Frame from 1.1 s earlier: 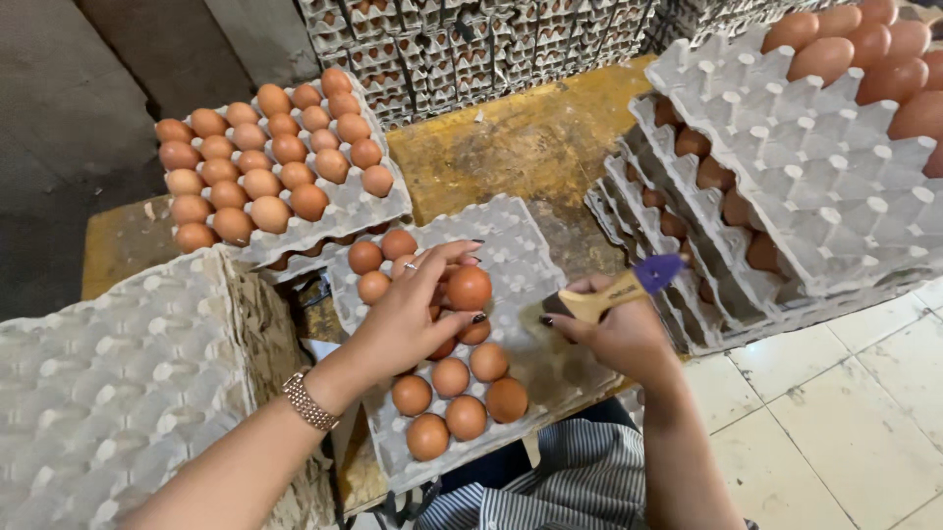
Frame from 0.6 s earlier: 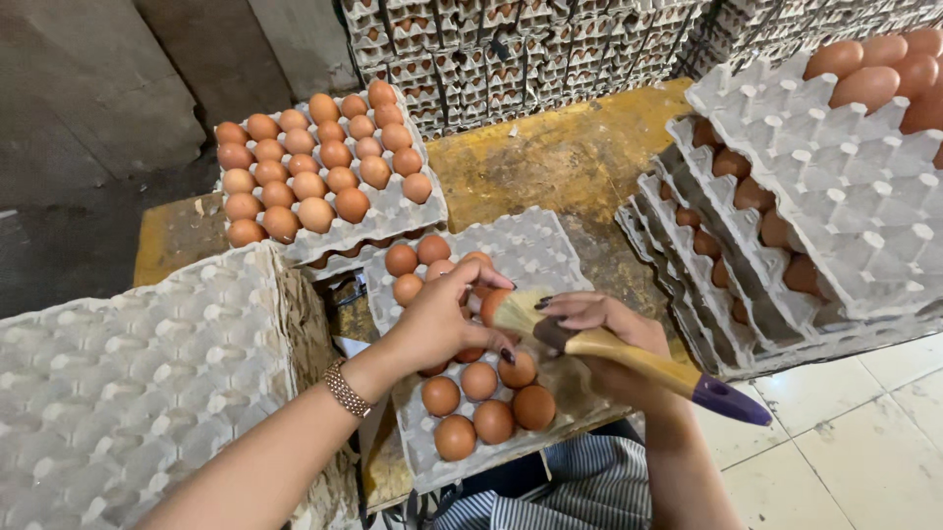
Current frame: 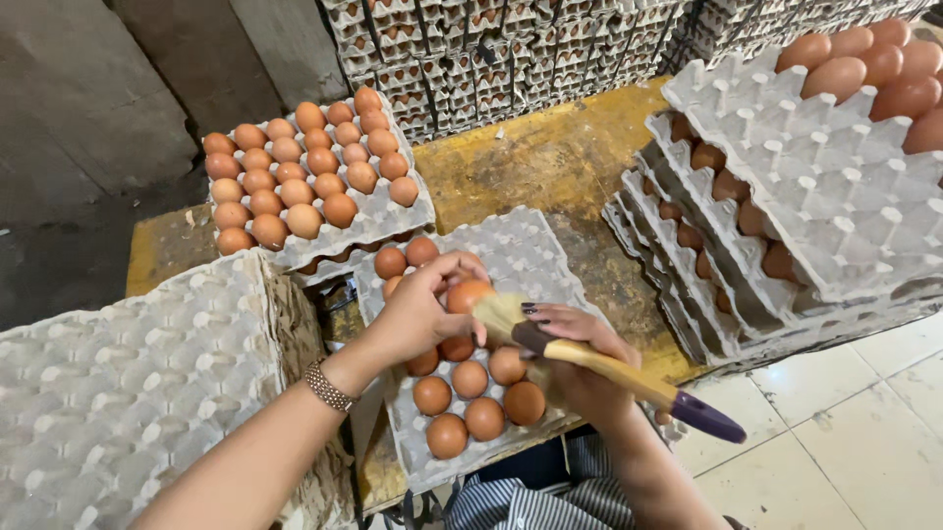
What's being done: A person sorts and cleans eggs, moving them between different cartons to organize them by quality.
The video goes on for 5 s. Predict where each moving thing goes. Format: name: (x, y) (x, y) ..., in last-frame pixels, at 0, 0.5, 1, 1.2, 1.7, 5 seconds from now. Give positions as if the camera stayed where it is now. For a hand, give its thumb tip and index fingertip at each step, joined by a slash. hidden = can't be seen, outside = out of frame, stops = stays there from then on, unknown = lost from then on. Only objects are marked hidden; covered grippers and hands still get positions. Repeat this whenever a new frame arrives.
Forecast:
wooden brush with purple tip: (604, 367) (569, 378) (561, 381) (607, 334) (596, 311) outside
brown egg: (469, 297) (471, 297) (461, 302) (461, 302) (480, 301) (450, 234)
left hand: (497, 341)/(483, 283) (477, 260)/(486, 294) (463, 281)/(462, 298) (464, 278)/(469, 301) (485, 332)/(488, 256) unknown
right hand: (549, 357)/(549, 337) (522, 362)/(527, 344) (512, 368)/(515, 349) (545, 322)/(557, 312) (540, 313)/(558, 311) outside

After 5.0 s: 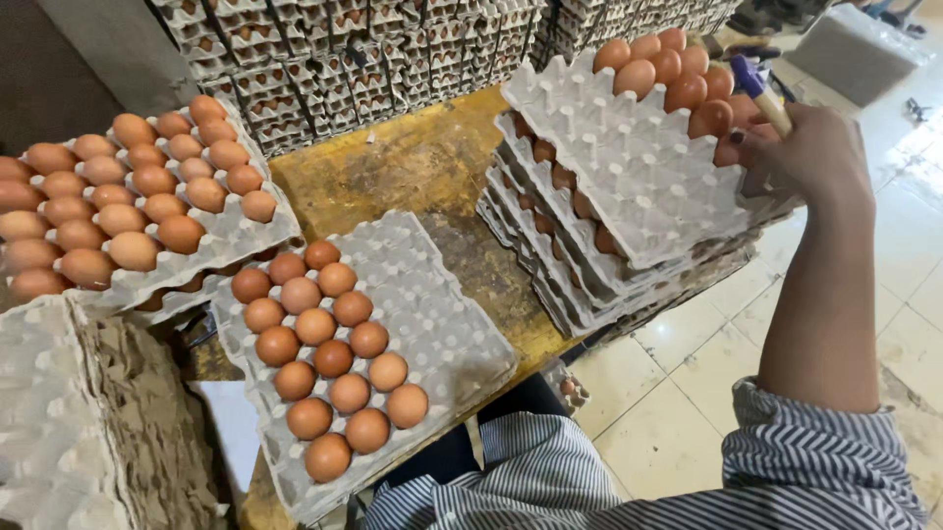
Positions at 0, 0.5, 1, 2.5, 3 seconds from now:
wooden brush with purple tip: (769, 106) (777, 122) (751, 98) (455, 351) (489, 315)
brown egg: (732, 150) (734, 149) (703, 157) (342, 278) (357, 285)
brown egg: hidden (767, 141) (716, 115) (433, 384) (442, 383)
right hand: (750, 156)/(750, 153) (728, 168)/(746, 165) (703, 192)/(710, 140) (452, 386)/(451, 370) (458, 358)/(465, 325)

